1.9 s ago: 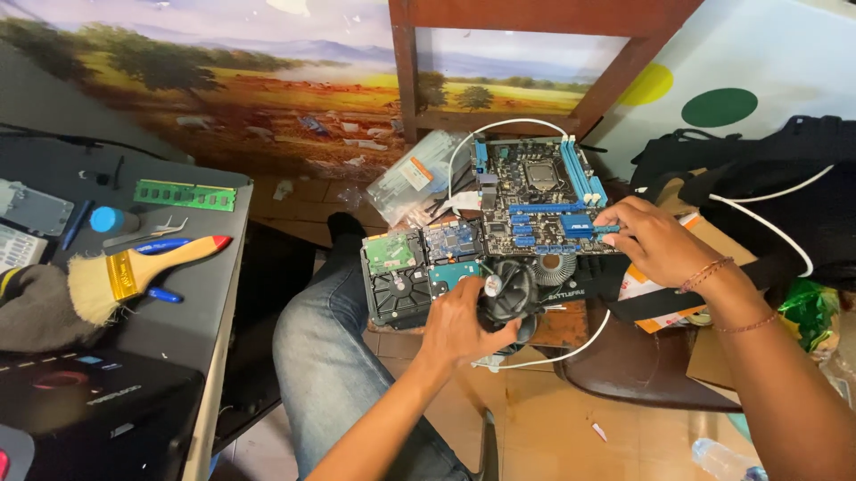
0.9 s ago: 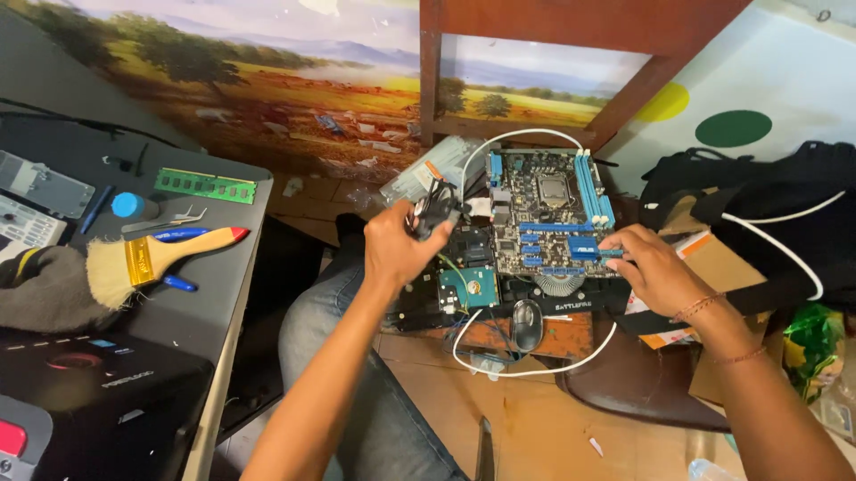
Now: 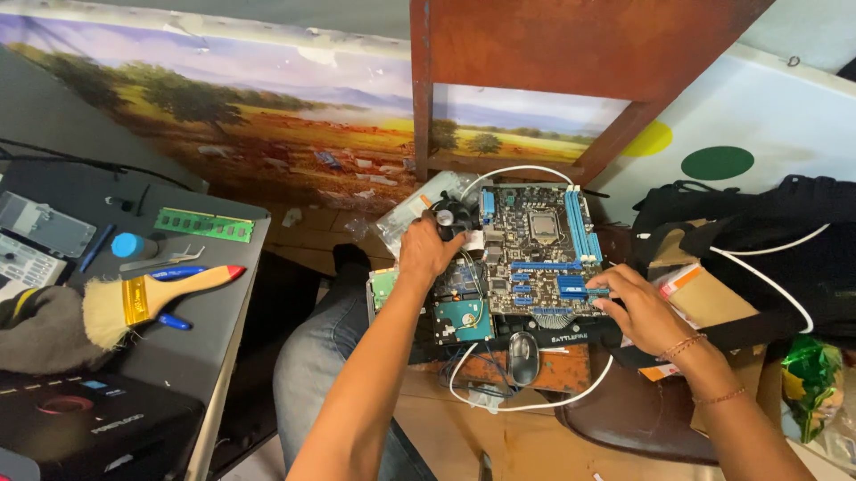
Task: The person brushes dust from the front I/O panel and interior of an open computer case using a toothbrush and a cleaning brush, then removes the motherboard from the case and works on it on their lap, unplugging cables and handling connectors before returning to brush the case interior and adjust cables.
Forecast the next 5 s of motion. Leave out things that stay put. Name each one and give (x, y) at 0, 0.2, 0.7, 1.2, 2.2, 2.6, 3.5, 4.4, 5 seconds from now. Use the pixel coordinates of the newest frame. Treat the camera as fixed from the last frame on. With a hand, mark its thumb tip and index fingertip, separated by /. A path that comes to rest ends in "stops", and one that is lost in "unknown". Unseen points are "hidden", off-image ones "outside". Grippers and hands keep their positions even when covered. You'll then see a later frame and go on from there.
motherboard with blue slots: (539, 250) (538, 251) (536, 253) (534, 248) (516, 250) stops
left hand: (465, 234)/(429, 225) (460, 240)/(434, 227) (488, 254)/(479, 242) (490, 254)/(479, 240) (485, 302)/(486, 290) (371, 385)/(368, 374) outside outside outside
right hand: (597, 304)/(592, 287) (596, 302)/(589, 286) (594, 301)/(587, 285) (588, 302)/(585, 283) (524, 291)/(533, 299) (423, 342)/(441, 347) outside outside outside

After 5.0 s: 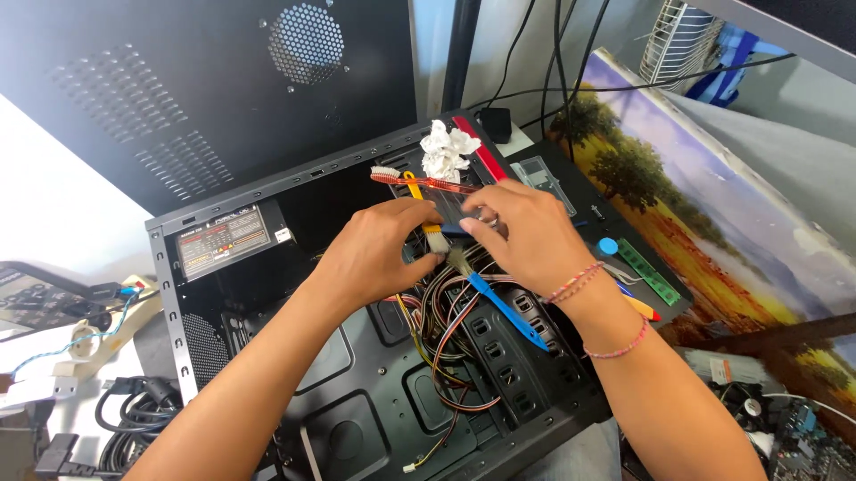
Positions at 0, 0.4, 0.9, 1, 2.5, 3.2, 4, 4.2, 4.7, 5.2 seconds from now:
blue-handled brush: (495, 297) (495, 297) (495, 297) (495, 297) (495, 297) (485, 239) (458, 183) (429, 189) (449, 190) (457, 186)
dark blue screwdriver: hidden (457, 217) (559, 214) (597, 219) hidden hidden hidden hidden hidden hidden
grey, red and white cable bundle: (461, 321) (461, 321) (461, 321) (461, 321) (461, 321) (461, 321) (452, 308) (448, 304) (458, 309) (497, 331)
left hand: (435, 258)/(433, 221) (442, 269)/(435, 223) (493, 272)/(487, 229) (525, 275)/(523, 234) (543, 204)/(526, 194) (439, 337)/(398, 308) (450, 342)/(410, 299) (452, 345)/(410, 304) (442, 342)/(436, 315) (472, 370)/(476, 327)
right hand: (463, 233)/(474, 221) (469, 228)/(473, 215) (574, 233)/(576, 213) (608, 237)/(611, 219) (582, 204)/(591, 199) (492, 271)/(498, 259) (449, 211)/(457, 202) (413, 220)/(430, 211) (423, 216)/(442, 205) (432, 212)/(452, 196)

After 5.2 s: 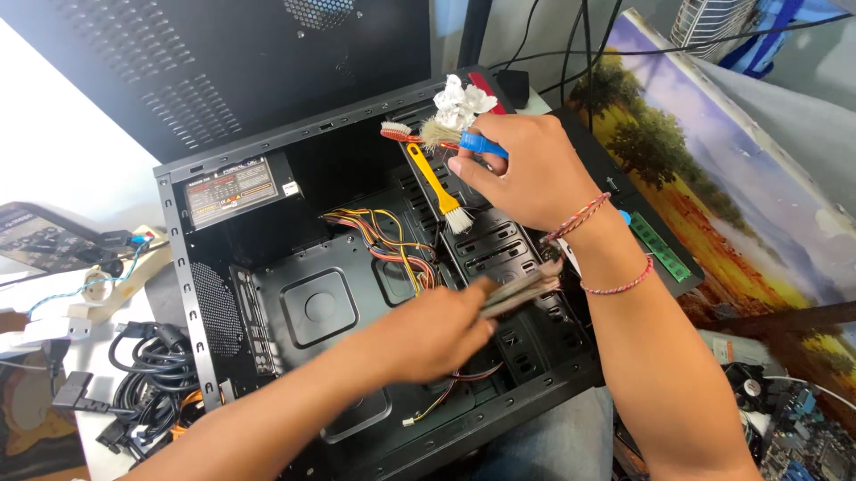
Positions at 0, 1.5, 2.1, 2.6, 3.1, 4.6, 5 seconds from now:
blue-handled brush: (480, 144) (444, 171) (485, 181) (486, 185) (476, 183) (477, 204) (477, 204)
red toothbrush: (415, 138) (415, 138) (445, 152) (450, 142) stops
grey, red and white cable bundle: (515, 294) (496, 290) stops
yellow, red and black power cable bundle: (395, 251) (414, 269) (412, 281) (407, 280) (387, 262) (332, 250) (343, 292)
left hand: (486, 332)/(492, 291) (395, 281)/(406, 239) (415, 258)/(407, 261) (397, 262)/(393, 261) (376, 260)/(376, 234) (325, 237)/(324, 212) (299, 293)/(321, 266)
right hand: (456, 167)/(477, 151) (443, 189)/(450, 173) (472, 197)/(483, 162) (475, 196)/(487, 171) (464, 195)/(478, 174) (399, 349)/(403, 333) (382, 376)/(388, 357)

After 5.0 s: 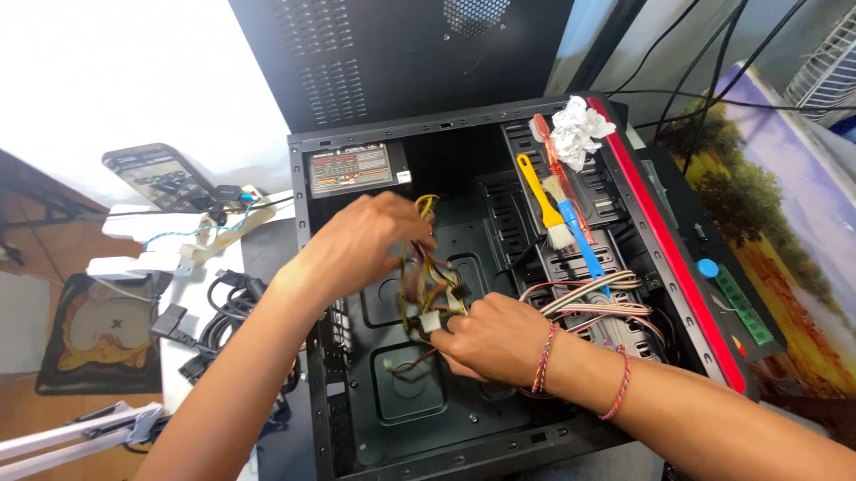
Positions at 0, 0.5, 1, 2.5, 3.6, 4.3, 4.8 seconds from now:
dark blue screwdriver: hidden hidden hidden hidden (700, 219) (587, 208) (355, 210)
yellow, red and black power cable bundle: (425, 274) (432, 268) (428, 259) (446, 291) stops
left hand: (397, 265)/(425, 244) (401, 286)/(415, 258) (382, 278)/(420, 260) (720, 226)/(710, 218) (729, 218)/(723, 205) (600, 225)/(613, 165) (368, 225)/(358, 194)
right hand: (453, 360)/(462, 344) (443, 362)/(435, 347) (453, 372)/(461, 358) (746, 236)/(744, 234) (686, 237)/(693, 232) (603, 218)/(610, 190) (389, 211)/(407, 189)

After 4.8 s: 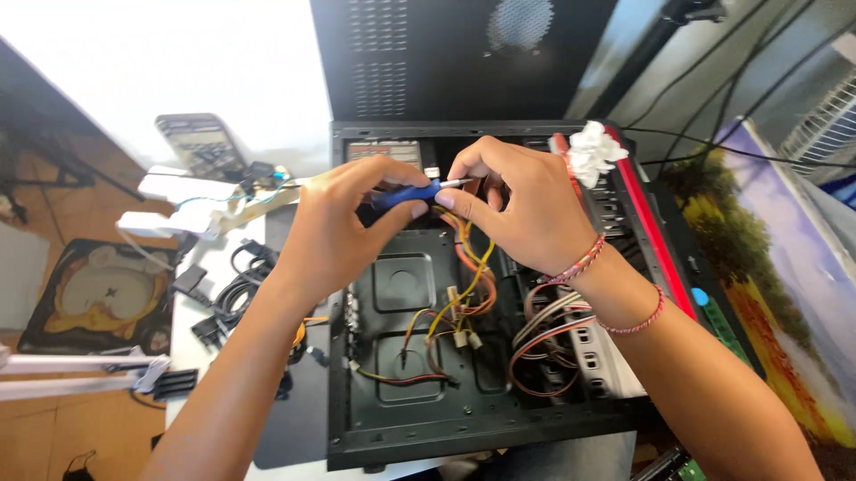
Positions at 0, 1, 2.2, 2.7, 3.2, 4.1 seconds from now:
dark blue screwdriver: (412, 194) (306, 215) (289, 204) (292, 209) (260, 229) (225, 300)
open black computer case with red trim: (488, 294) (512, 279) (528, 272) (521, 271) stops
left hand: (423, 209)/(419, 179) (301, 215)/(309, 205) (293, 213)/(291, 197) (296, 215)/(294, 200) (265, 235)/(255, 219) (136, 444)/(117, 408)
right hand: (442, 200)/(461, 182) (318, 291)/(345, 276) (387, 163)/(423, 129) (388, 170)/(409, 149) (305, 180)/(292, 157) (246, 304)/(233, 288)

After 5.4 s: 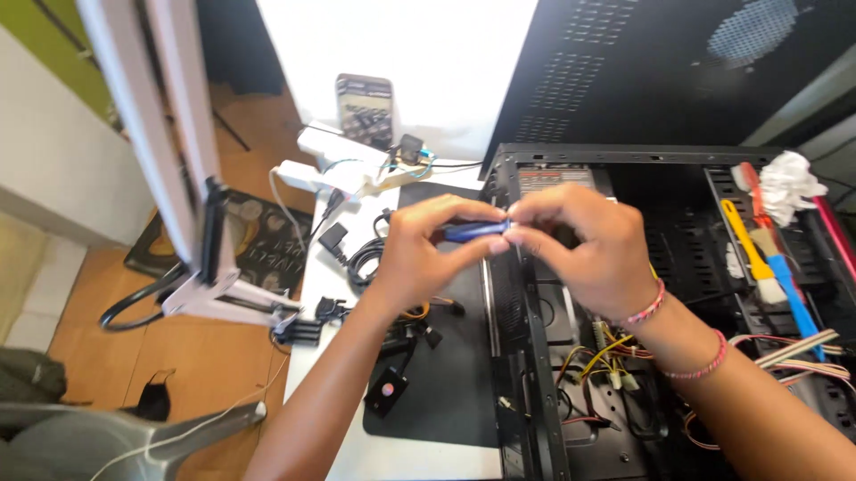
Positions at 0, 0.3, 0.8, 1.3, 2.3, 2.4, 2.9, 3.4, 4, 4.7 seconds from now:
dark blue screwdriver: (479, 230) (466, 181) (470, 189) (475, 186) (476, 187) (475, 188) (478, 185) (477, 191) stops
left hand: (500, 244)/(494, 210) (471, 176)/(469, 164) (478, 194)/(475, 181) (480, 190)/(478, 180) (478, 191)/(475, 179) (478, 192)/(475, 180) (487, 191)/(474, 180) (484, 190)/(464, 195) (483, 201)/(466, 187) (481, 202)/(466, 182)
right hand: (511, 239)/(516, 217) (591, 164)/(601, 148) (587, 186)/(622, 182) (584, 179)/(616, 184) (580, 180)/(615, 190) (581, 179)/(614, 192) (578, 181)/(612, 198) (576, 179)/(611, 201) (579, 180)/(611, 199) (578, 180)/(607, 194)

